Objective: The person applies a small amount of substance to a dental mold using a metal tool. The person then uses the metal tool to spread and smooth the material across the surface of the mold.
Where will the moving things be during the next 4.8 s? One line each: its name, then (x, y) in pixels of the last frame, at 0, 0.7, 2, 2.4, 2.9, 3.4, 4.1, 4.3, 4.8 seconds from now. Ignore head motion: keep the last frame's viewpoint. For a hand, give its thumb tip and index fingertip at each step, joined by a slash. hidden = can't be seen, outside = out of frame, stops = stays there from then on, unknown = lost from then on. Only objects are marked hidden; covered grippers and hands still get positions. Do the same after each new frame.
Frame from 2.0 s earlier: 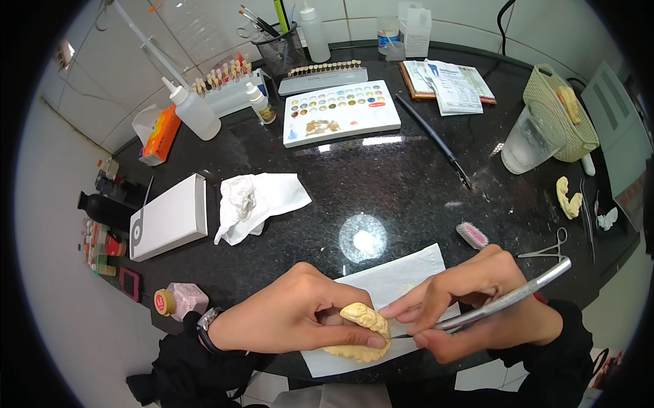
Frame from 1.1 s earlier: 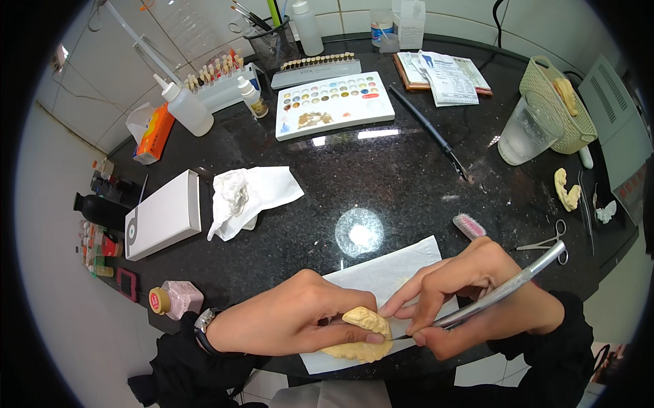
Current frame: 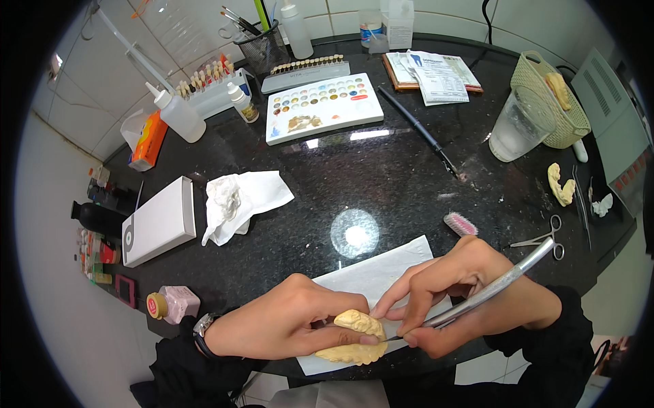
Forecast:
metal scalpel: (476, 299) (491, 279) (480, 338) (479, 348) (479, 326) (488, 329) (482, 328) (488, 339) (489, 307)
left hand: (364, 343)/(364, 328) (374, 321)/(377, 313) (372, 325)/(388, 311) (373, 317)/(390, 303) (367, 327)/(381, 311) (376, 317)/(389, 308) (370, 330)/(381, 316) (375, 322)/(388, 308) (366, 332)/(381, 316)
right hand: (416, 342)/(420, 334) (432, 319)/(434, 304) (425, 335)/(406, 337) (430, 343)/(399, 325) (433, 333)/(414, 317) (431, 337)/(410, 320) (436, 335)/(412, 319) (434, 340)/(401, 323) (432, 307)/(437, 296)

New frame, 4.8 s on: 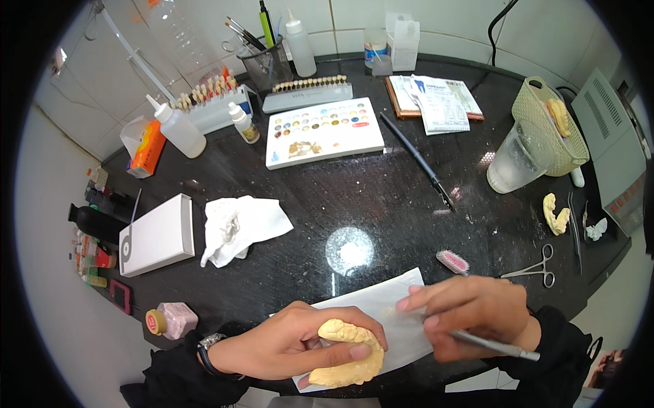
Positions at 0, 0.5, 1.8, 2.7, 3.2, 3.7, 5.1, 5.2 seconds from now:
yellow dental mold: (354, 356) (353, 340) (362, 354) (369, 377) (370, 356) (369, 334) (384, 343) (387, 346)
metal scalpel: (475, 340) (489, 325) (457, 332) (460, 354) (456, 343) (454, 327) (460, 327) (460, 328)
left hand: (360, 357)/(374, 341) (353, 343)/(368, 322) (353, 358)/(376, 337) (361, 380)/(373, 355) (356, 350)/(374, 325) (361, 340)/(377, 311) (377, 358)/(392, 322) (378, 357)/(395, 323)
right hand: (422, 336)/(427, 329) (429, 328)/(432, 305) (395, 361)/(405, 335) (392, 374)/(393, 360) (404, 357)/(401, 346) (397, 345)/(394, 326) (404, 344)/(401, 320) (404, 342)/(401, 320)

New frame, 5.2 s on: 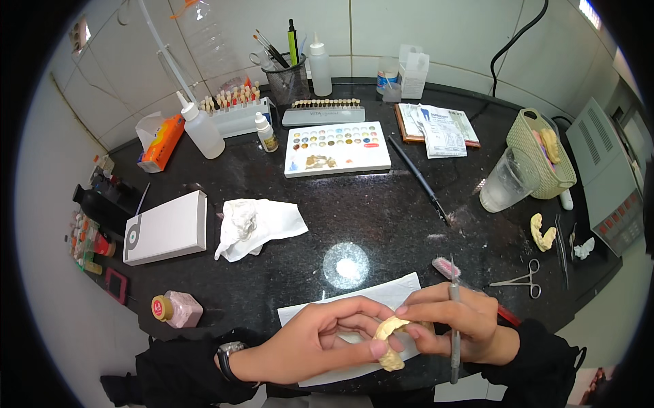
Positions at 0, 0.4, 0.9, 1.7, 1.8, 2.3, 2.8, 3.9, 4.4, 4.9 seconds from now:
yellow dental mold: (389, 337) (403, 323) (397, 340) (398, 345) (397, 345) (398, 345) (395, 343) stops
metal scalpel: (455, 320) (507, 331) (462, 376) (451, 375) (450, 375) (451, 375) (445, 373) stops
left hand: (382, 346)/(396, 319) (382, 359)/(392, 312) (380, 372)/(393, 321) (379, 376)/(397, 328) (379, 376)/(396, 328) stops
right hand: (404, 335)/(403, 311) (497, 371)/(485, 289) (433, 372)/(445, 357) (425, 366)/(429, 359) (422, 367)/(426, 359) (416, 368)/(421, 361) (414, 366)/(420, 358) (418, 366)/(421, 356) (420, 364)/(424, 355) (413, 364)/(417, 357)

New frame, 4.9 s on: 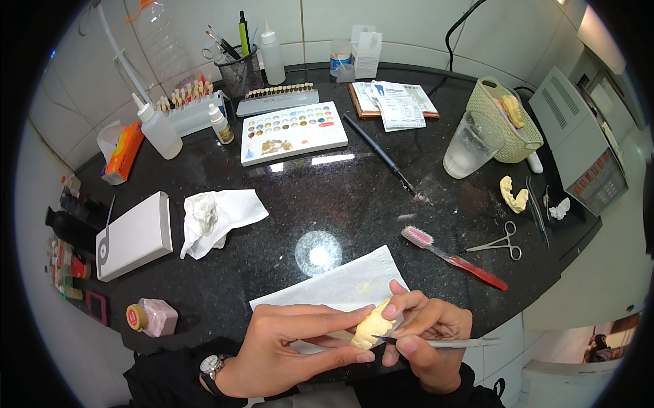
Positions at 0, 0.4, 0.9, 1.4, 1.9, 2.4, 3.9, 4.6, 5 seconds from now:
right hand: (398, 342)/(401, 334) (401, 340)/(402, 332) (404, 337)/(407, 331) (403, 340)/(406, 335) (406, 337)/(408, 333) (406, 339)/(407, 332) (409, 336)/(411, 337) stops

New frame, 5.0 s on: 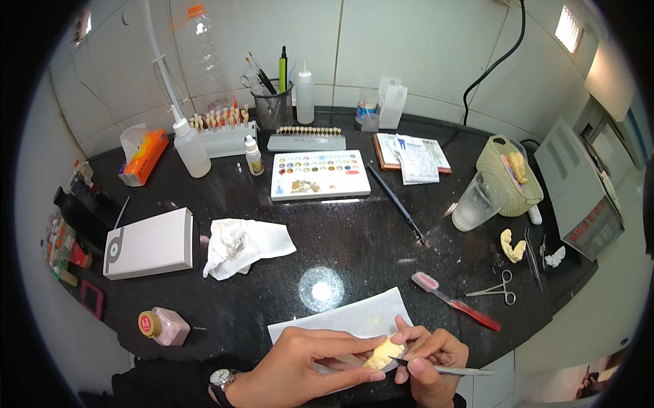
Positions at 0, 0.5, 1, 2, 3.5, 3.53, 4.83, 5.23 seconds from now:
yellow dental mold: (385, 353) (384, 353) (386, 353) (379, 339) (380, 340) (380, 339) (384, 346) (381, 347)
metal scalpel: (442, 369) (442, 370) (442, 367) (462, 357) (455, 359) (454, 357) (448, 377) (442, 369)
left hand: (376, 376)/(380, 339) (377, 374)/(382, 338) (379, 374)/(383, 337) (373, 361)/(378, 325) (378, 365)/(378, 325) (379, 365)/(378, 324) (380, 371)/(382, 327) (377, 373)/(383, 328)
right hand: (415, 358)/(414, 360) (416, 358)/(415, 360) (416, 356)/(414, 362) (448, 341)/(438, 341) (432, 355)/(436, 345) (434, 354)/(437, 344) (418, 365)/(422, 363) (413, 362)/(413, 359)

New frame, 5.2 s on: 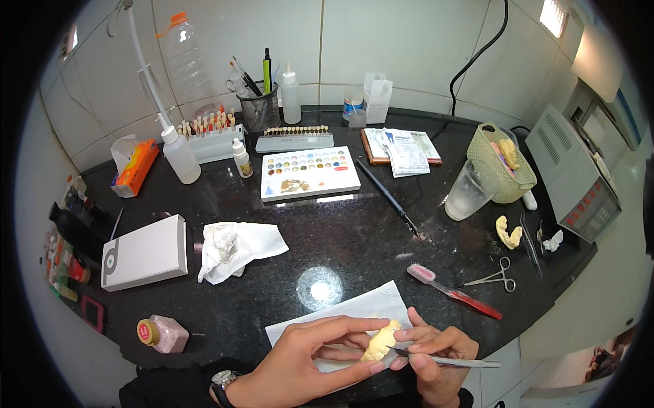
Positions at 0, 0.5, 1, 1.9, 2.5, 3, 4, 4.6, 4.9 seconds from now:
right hand: (415, 355)/(415, 352) (409, 355)/(411, 349) (409, 353)/(411, 349) (407, 355)/(410, 349) (406, 358)/(409, 351) (404, 357)/(410, 349) (401, 354)/(406, 348) (398, 358)/(404, 349) (406, 355)/(412, 345)

